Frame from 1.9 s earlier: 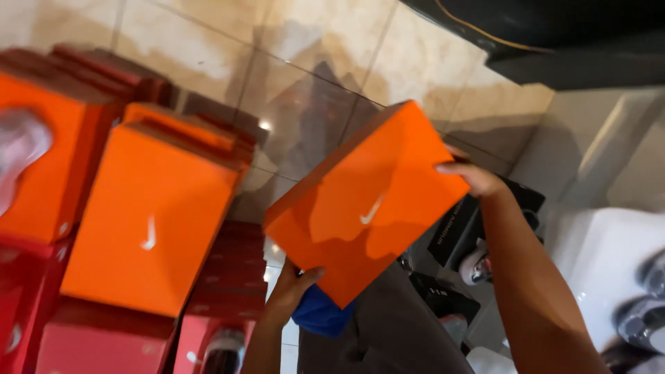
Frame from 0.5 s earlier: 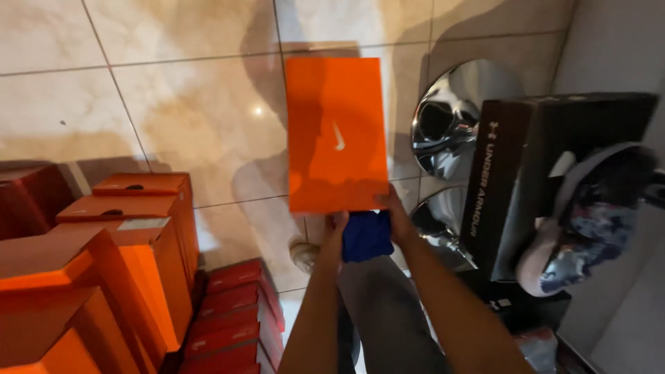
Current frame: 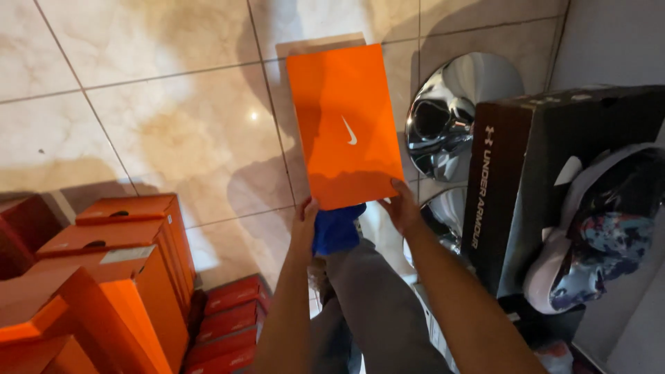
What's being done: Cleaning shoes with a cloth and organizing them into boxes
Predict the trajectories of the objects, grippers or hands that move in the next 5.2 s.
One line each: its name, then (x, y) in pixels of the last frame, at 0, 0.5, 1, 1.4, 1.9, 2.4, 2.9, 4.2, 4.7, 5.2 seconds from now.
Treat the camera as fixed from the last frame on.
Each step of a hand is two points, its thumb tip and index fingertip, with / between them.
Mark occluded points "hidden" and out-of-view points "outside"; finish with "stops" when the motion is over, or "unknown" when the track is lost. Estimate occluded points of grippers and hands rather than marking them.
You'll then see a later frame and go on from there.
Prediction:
orange Nike shoebox: (346, 127) (349, 113) (354, 112) (363, 96) (370, 83) (373, 341) stops
blue cloth: (337, 229) (345, 209) (349, 207) (352, 198) (343, 194) (262, 372) outside (245, 356) outside outside
orange Nike shoebox: (36, 359) (36, 359) (36, 359) (36, 359) (36, 359) (36, 359) (36, 359) outside outside outside
left hand: (314, 197)/(308, 194) (330, 182)/(316, 178) (331, 180)/(314, 173) (339, 172)/(326, 163) (330, 169)/(318, 158) outside/(234, 362) outside outside outside outside
right hand: (395, 180)/(389, 173) (392, 169)/(401, 168) (392, 171)/(399, 170) (399, 160)/(406, 158) (393, 157)/(395, 158) outside/(276, 346) outside outside/(261, 359) outside outside

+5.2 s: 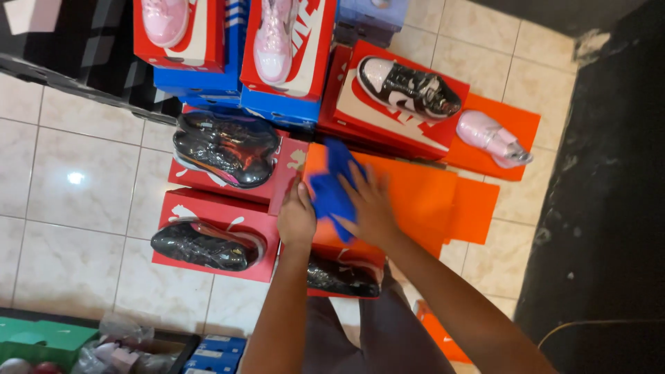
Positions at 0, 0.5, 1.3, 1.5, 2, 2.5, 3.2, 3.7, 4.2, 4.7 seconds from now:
blue cloth: (336, 189) (333, 152) (393, 163) (431, 172) (440, 176) (326, 162) (376, 197) (408, 209) (426, 210) (385, 202)
orange Nike shoebox: (379, 206) (386, 207) (382, 204) (384, 204) (385, 204) (387, 206) (395, 185) (400, 188) (391, 194) (396, 188)
left hand: (302, 191)/(299, 183) (324, 192)/(302, 189) (323, 191)/(297, 191) (324, 189)/(299, 189) (323, 188)/(299, 188) (324, 188)/(304, 186) (276, 193)/(287, 171) (305, 179)/(305, 170) (312, 174)/(303, 182) (310, 173)/(309, 180)
right hand: (337, 217)/(344, 178) (328, 147)/(345, 149) (391, 163)/(388, 166) (421, 170)/(423, 176) (433, 172)/(437, 180) (335, 180)/(330, 148) (380, 226)/(368, 195) (398, 236)/(395, 202) (412, 243)/(413, 205) (393, 234)/(376, 202)

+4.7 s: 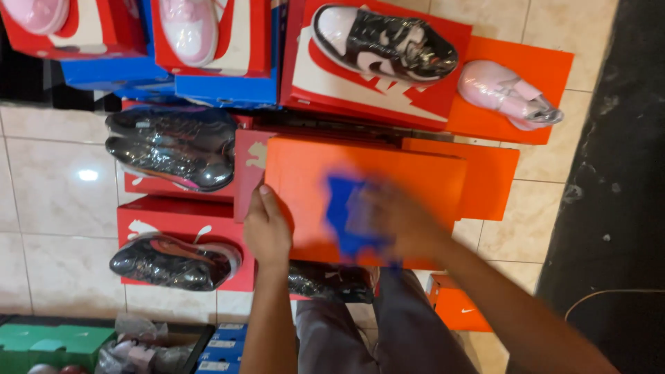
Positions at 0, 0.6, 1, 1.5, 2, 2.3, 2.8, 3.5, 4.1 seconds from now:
blue cloth: (353, 216) (429, 186) (441, 219) (441, 213) (418, 265) (302, 205) (234, 193) (267, 250) (273, 254)
orange Nike shoebox: (362, 204) (347, 202) (343, 203) (343, 204) (354, 204) (350, 203) (342, 203) (309, 194) (306, 199)
left hand: (263, 189)/(268, 190) (272, 184)/(258, 195) (274, 184)/(256, 203) (277, 182)/(261, 204) (277, 180)/(262, 189) (276, 242)/(247, 210) (264, 183)/(237, 170) (281, 257)/(267, 241) (287, 260)/(269, 245)
right hand: (365, 254)/(343, 218) (425, 203)/(452, 165) (444, 217)/(443, 200) (444, 216)/(443, 220) (408, 293)/(431, 247) (326, 234)/(326, 179) (324, 182)/(334, 142) (303, 168)/(311, 140) (290, 171)/(308, 139)

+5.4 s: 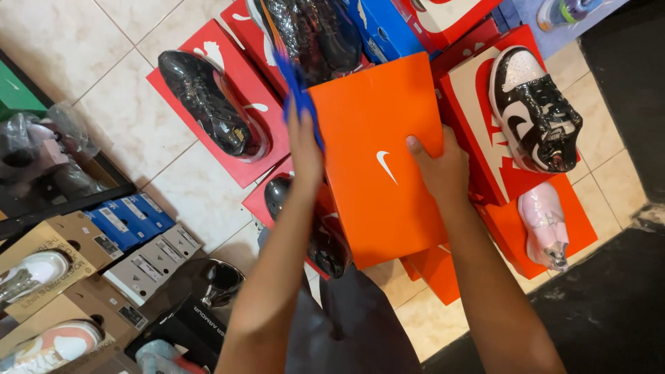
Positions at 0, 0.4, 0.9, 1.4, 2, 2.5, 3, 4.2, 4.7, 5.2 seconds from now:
blue cloth: (298, 99) (326, 234) (544, 124) (526, 94) (542, 159) (560, 157) (557, 134) (548, 227) (564, 224) (541, 170)
orange Nike shoebox: (382, 161) (379, 172) (443, 151) (440, 174) (445, 168) (428, 172) (441, 178) (420, 178) (436, 178) (445, 186)
left hand: (310, 119)/(299, 98) (336, 251)/(324, 230) (544, 188)/(556, 138) (538, 139)/(547, 102) (540, 202)/(563, 165) (571, 206)/(570, 192) (562, 182)/(557, 171) (532, 246)/(554, 236) (552, 240)/(574, 230) (520, 188)/(542, 183)
right hand: (407, 137)/(431, 128) (417, 145)/(441, 123) (489, 267)/(505, 238) (488, 278)/(505, 263) (496, 272)/(512, 253) (486, 275)/(501, 250) (503, 276)/(517, 257) (487, 276)/(502, 247) (496, 284)/(511, 255) (495, 294)/(511, 273)

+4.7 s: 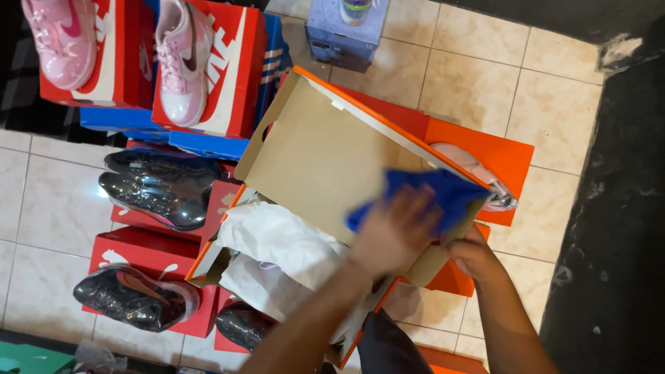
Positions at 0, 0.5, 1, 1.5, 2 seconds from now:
blue cloth: (421, 202) (352, 189) outside (228, 273) (183, 265)
orange Nike shoebox: (335, 210) (340, 216) (308, 291) (305, 254) (301, 231)
left hand: (422, 223)/(431, 202) (350, 214)/(360, 199) outside (232, 246)/(223, 236) (203, 231)/(203, 231)
right hand: (451, 258)/(443, 223) (445, 277)/(441, 251) outside/(383, 322) (348, 292)/(363, 274) (363, 282)/(382, 253)

